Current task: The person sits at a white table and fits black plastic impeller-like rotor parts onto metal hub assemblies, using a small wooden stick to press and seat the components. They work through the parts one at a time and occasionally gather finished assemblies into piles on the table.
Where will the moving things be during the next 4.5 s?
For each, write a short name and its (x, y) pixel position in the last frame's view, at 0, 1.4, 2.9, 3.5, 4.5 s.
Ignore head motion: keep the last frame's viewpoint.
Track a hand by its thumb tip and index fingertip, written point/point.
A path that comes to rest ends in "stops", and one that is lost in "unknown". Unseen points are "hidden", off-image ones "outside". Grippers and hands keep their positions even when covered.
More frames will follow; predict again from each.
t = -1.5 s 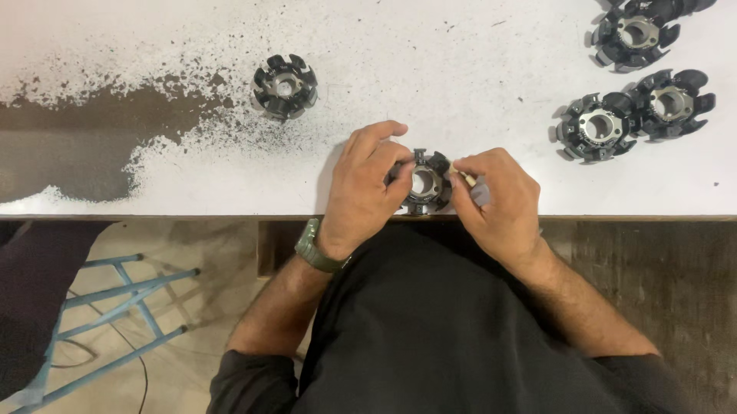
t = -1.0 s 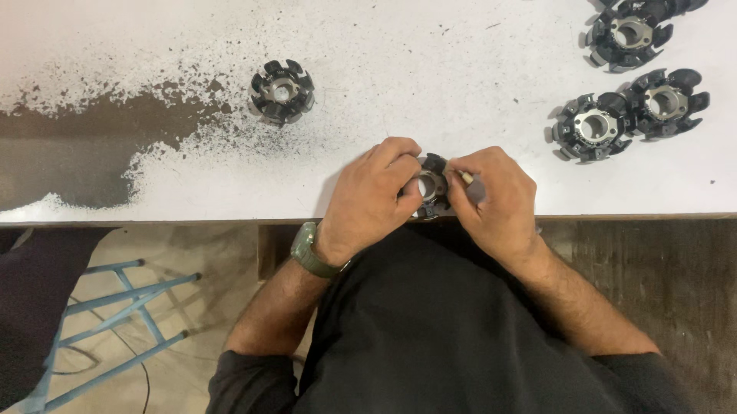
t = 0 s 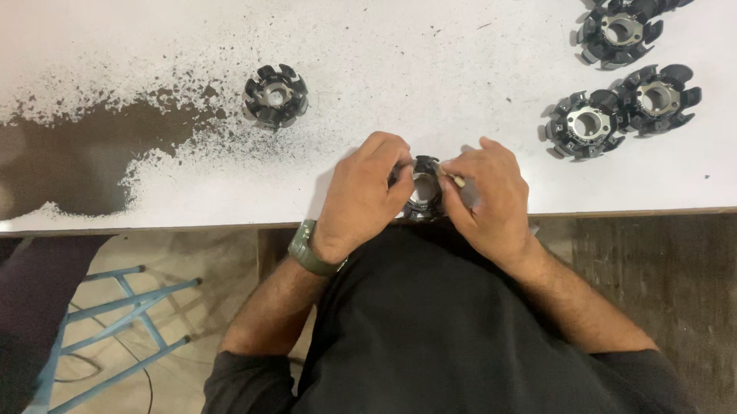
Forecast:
small blade with cream handle: (456, 179) hidden (447, 190) (439, 183) (450, 180)
black stator with metal hub: (423, 186) (412, 190) (528, 135) stops
black stator with metal hub: (275, 94) (275, 94) (414, 181) (406, 178) (408, 183)
left hand: (409, 173)/(405, 166) (392, 197)/(392, 182) (414, 182)/(408, 163) (414, 187)/(410, 175) (404, 175)/(395, 156)
right hand: (446, 178)/(449, 167) (427, 185)/(421, 178) (438, 190)/(437, 174) (430, 182)/(432, 171) (439, 178)/(439, 168)

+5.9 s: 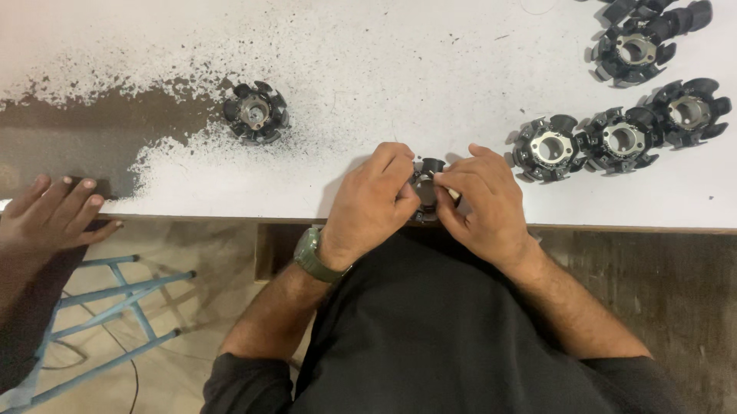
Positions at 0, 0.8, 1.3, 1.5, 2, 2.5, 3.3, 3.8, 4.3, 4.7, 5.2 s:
small blade with cream handle: (453, 193) (451, 195) (451, 197) (450, 196) (518, 101) (513, 142) (454, 185) (447, 183) (450, 180) (443, 184) (456, 173)
black stator with metal hub: (427, 189) (425, 188) (437, 184) (435, 181) (490, 100) (535, 45) stops
black stator with metal hub: (254, 112) (254, 112) (254, 112) (254, 112) (311, 126) (372, 141) (419, 177) (418, 175) (419, 176) (419, 178) (420, 183)
left hand: (408, 183)/(410, 167) (409, 195)/(411, 179) (414, 191)/(415, 177) (412, 189)/(413, 176) (330, 125)/(263, 69) (397, 187)/(376, 84) (420, 179)/(416, 162) (417, 175)/(414, 165) (418, 175)/(412, 172) (414, 175)/(412, 170) (420, 180)/(408, 164)
right hand: (437, 189)/(439, 178) (427, 185)/(426, 179) (437, 191)/(437, 182) (435, 184)/(435, 177) (506, 103)/(519, 97) (511, 150)/(523, 140) (446, 186)/(449, 172) (438, 183)/(440, 169) (441, 184)/(444, 170) (437, 184)/(436, 174) (444, 172)/(455, 161)

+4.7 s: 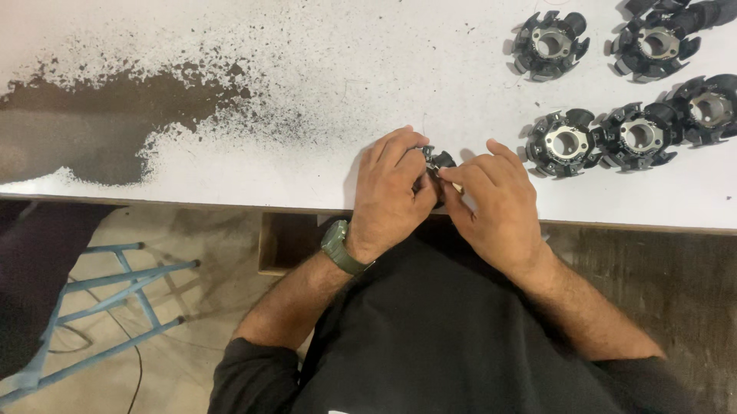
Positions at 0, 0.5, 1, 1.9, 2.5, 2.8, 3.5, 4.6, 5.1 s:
small blade with cream handle: (454, 184) (464, 173) (463, 176) (466, 174) (458, 186) (453, 184) hidden (492, 112) hidden
black stator with metal hub: (564, 143) (564, 143) (564, 143) (564, 143) (564, 143) (564, 143) (564, 143) (670, 126) outside
black stator with metal hub: (428, 177) (432, 182) (425, 181) (429, 182) (435, 186) (432, 185) (433, 188) (600, 20) outside
left hand: (423, 174)/(422, 169) (430, 180)/(419, 163) (396, 208)/(387, 198) (419, 165)/(420, 154) (421, 172)/(422, 157) (416, 176)/(419, 160) (411, 181)/(412, 167) (575, 75)/outside (692, 76)/outside
right hand: (447, 184)/(447, 174) (455, 173)/(466, 161) (456, 174)/(467, 165) (455, 172)/(464, 161) (450, 184)/(457, 173) (444, 183)/(446, 172) (441, 186)/(440, 174) (594, 160)/(649, 148) (695, 108)/outside

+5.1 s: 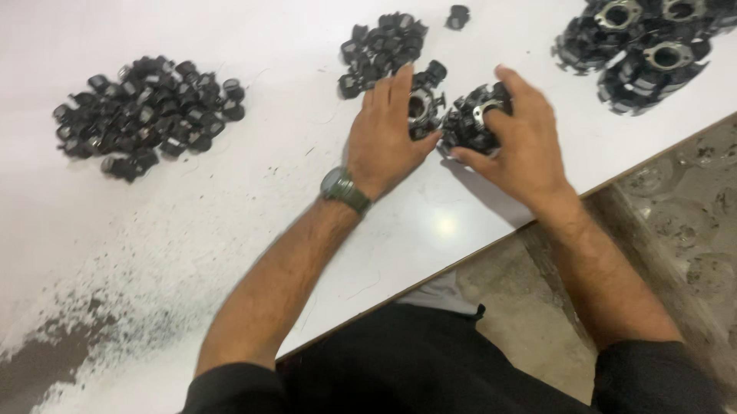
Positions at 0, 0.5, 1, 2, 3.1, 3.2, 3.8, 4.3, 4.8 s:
small blade with cream handle: hidden hidden hidden (329, 211) outside outside (311, 254) (319, 253) (329, 238)
black stator with metal hub: (486, 115) (663, 101) (725, 28) hidden hidden hidden hidden hidden hidden
black stator with metal hub: (417, 107) (569, 43) outside hidden hidden hidden hidden hidden hidden
left hand: (439, 138)/(406, 65) (569, 108)/outside (640, 44)/outside (336, 228)/(318, 213) outside outside (291, 275)/(275, 251) (182, 131)/(145, 130) (274, 283)/(264, 255)
right hand: (456, 157)/(488, 131) (595, 126)/outside (648, 57)/outside (400, 190)/(412, 127) (180, 332)/(169, 259) outside/(164, 392) (331, 252)/(323, 240) (333, 256)/(331, 244) (351, 249)/(336, 243)

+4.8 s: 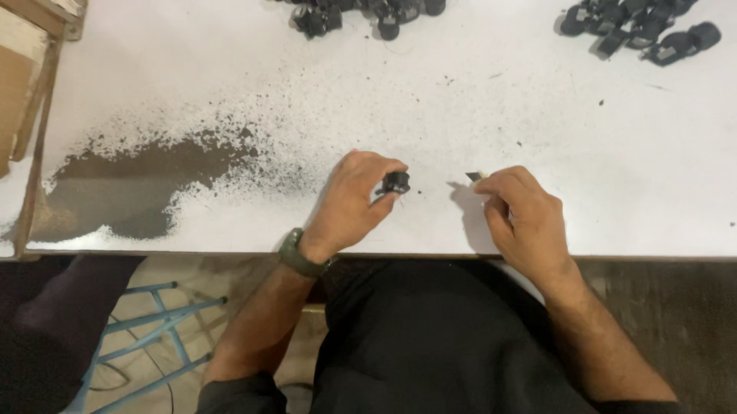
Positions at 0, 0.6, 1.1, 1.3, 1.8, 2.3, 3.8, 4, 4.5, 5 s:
small blade with cream handle: (477, 177) (443, 197) (456, 202) (461, 204) (459, 207) (465, 211) (437, 245) (439, 239) (453, 192) (444, 215)
small black coil bobbin: (396, 182) (421, 214) (434, 214) (438, 214) (435, 219) (431, 221) (431, 219) (431, 220) (436, 215) (432, 238)
left hand: (395, 196)/(401, 164) (391, 230)/(376, 213) (423, 237)/(416, 237) (413, 247)/(394, 233) (427, 237)/(422, 238) (428, 251)/(410, 230) (421, 235)/(419, 228) (420, 236)/(419, 229) (414, 231)/(430, 185) (423, 238)/(421, 226)
right hand: (491, 198)/(479, 186) (431, 233)/(441, 208) (441, 230)/(455, 214) (444, 232)/(459, 218) (442, 235)/(454, 219) (455, 231)/(462, 224) (440, 247)/(441, 250) (442, 239)/(440, 243) (442, 232)/(448, 202) (436, 251)/(439, 227)

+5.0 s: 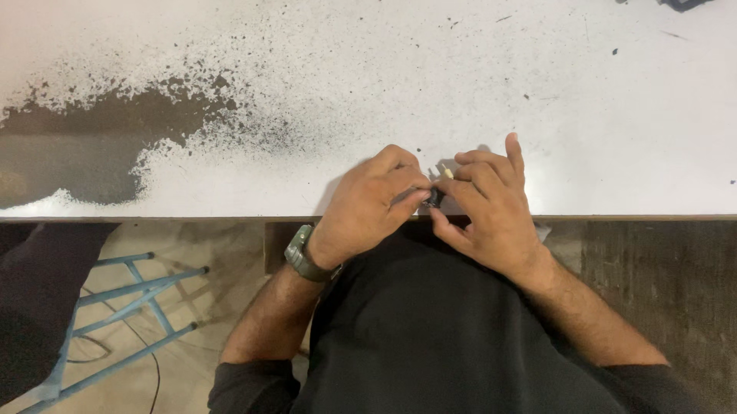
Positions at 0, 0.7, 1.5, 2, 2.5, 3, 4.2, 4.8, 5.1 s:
small blade with cream handle: (444, 171) (457, 172) (453, 216) (441, 205) (517, 157) (484, 158) (443, 162) (466, 171) (472, 154)
small black coil bobbin: (433, 195) (437, 193) (435, 193) (435, 192) (406, 78) hidden hidden hidden hidden
left hand: (424, 195)/(422, 183) (417, 195)/(412, 188) (422, 205)/(412, 203) (422, 207)/(414, 203) (410, 103)/(425, 73) (364, 330)/(381, 268) (416, 203)/(420, 183) (417, 200)/(416, 191) (422, 191)/(428, 175)
right hand: (435, 211)/(439, 185) (440, 211)/(446, 183) (444, 212)/(448, 209) (440, 211)/(444, 210) (514, 170)/(532, 151) (485, 163)/(493, 160) (448, 203)/(441, 176) (450, 200)/(454, 185) (458, 204)/(460, 171)

